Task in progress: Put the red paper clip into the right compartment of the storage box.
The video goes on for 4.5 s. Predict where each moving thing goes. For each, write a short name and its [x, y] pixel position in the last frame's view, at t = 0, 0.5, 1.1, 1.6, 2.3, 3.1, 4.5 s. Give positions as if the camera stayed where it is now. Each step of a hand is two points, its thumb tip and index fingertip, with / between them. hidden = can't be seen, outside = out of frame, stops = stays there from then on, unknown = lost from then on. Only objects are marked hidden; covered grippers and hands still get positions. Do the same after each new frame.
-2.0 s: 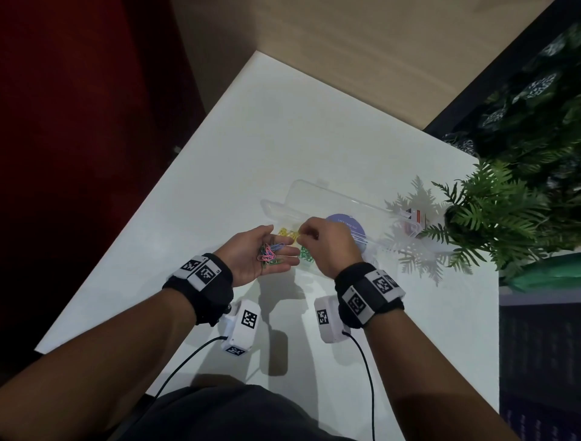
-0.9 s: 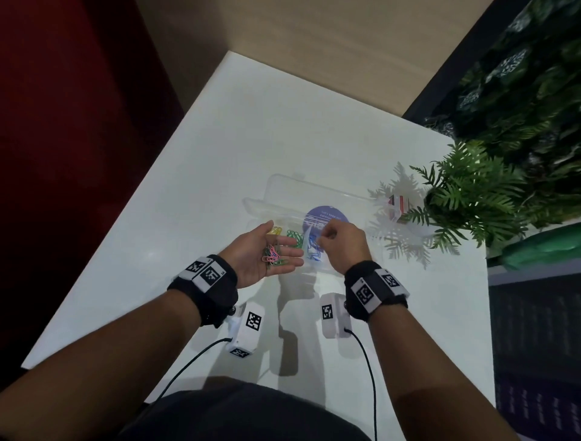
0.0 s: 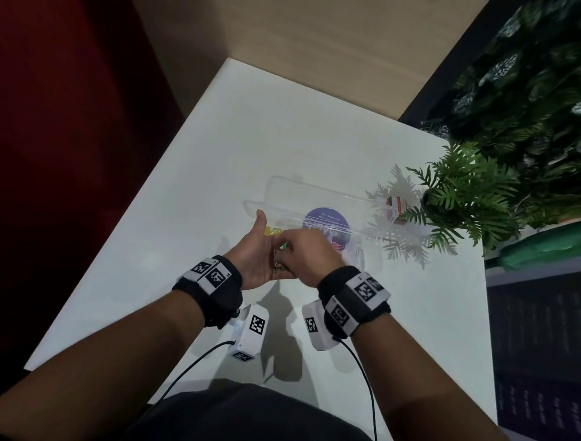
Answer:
bunch of colored paper clips: [278, 261] [277, 263] [263, 255] [267, 259] [283, 259] [281, 263] [283, 256]
left hand: [264, 211]/[306, 242] [261, 212]/[303, 254] [247, 212]/[282, 242] [259, 213]/[292, 239] [272, 212]/[304, 243] [273, 214]/[304, 238] [280, 216]/[301, 237]
right hand: [282, 253]/[270, 248] [279, 247]/[282, 248] [295, 229]/[295, 232] [275, 254]/[271, 251] [339, 233]/[342, 237] [287, 250]/[287, 257] [300, 244]/[297, 242]

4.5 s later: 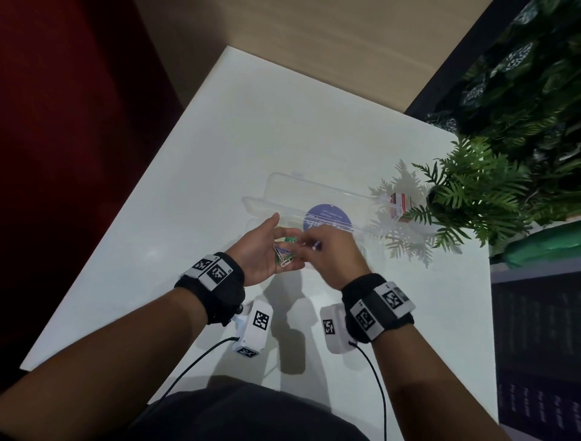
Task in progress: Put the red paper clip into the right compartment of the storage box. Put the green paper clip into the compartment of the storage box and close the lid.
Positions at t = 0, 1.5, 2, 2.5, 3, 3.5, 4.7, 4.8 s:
bunch of colored paper clips: [283, 256] [272, 256] [263, 251] [273, 252] hidden hidden hidden hidden
left hand: [279, 215]/[302, 236] [265, 211]/[292, 237] [255, 211]/[280, 232] [261, 210]/[293, 234] [268, 216]/[305, 242] [287, 223]/[310, 246] [278, 219]/[280, 220] [259, 213]/[258, 209]
right hand: [300, 245]/[297, 243] [303, 233]/[302, 239] [301, 237]/[299, 240] [279, 257]/[275, 260] [287, 259]/[284, 261] [349, 252]/[346, 260] [337, 237]/[340, 232] [358, 233]/[364, 229]

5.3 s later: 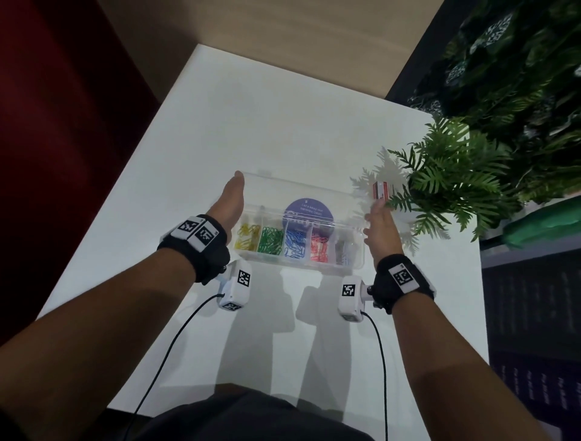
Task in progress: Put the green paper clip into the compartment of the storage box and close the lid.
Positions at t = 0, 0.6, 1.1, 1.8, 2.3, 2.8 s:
clear plastic storage box with hinged lid: [298, 234] [298, 252] [297, 255] [298, 255] [297, 243] [307, 219]
left hand: [237, 171]/[235, 179] [244, 228]/[258, 218] [246, 253]/[265, 234] [239, 262]/[262, 237] [266, 267]/[279, 231] [277, 240]/[289, 206]
right hand: [378, 196]/[371, 205] [360, 257]/[356, 248] [341, 278]/[342, 265] [341, 286]/[339, 266] [324, 275]/[341, 250] [329, 247]/[348, 222]

